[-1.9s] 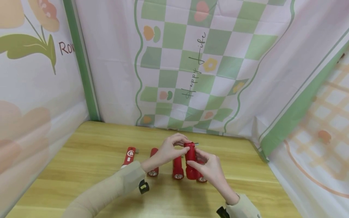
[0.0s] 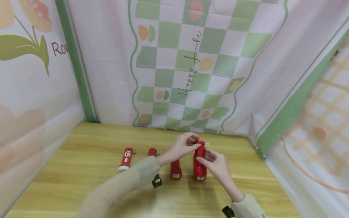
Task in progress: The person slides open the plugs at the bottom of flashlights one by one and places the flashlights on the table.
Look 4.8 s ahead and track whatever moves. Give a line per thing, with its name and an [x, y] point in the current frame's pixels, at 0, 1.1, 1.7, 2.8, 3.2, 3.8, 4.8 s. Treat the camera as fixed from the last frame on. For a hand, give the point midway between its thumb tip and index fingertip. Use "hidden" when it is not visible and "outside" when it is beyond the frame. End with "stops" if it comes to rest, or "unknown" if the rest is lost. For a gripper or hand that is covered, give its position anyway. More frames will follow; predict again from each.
red flashlight: [200, 158] [208, 159] [211, 160] [217, 162] [220, 163] [221, 165] [220, 168]
left hand: [207, 142] [212, 145] [216, 147] [221, 151] [223, 153] [222, 155] [222, 158]
right hand: [207, 152] [214, 153] [218, 154] [225, 157] [227, 158] [228, 160] [228, 163]

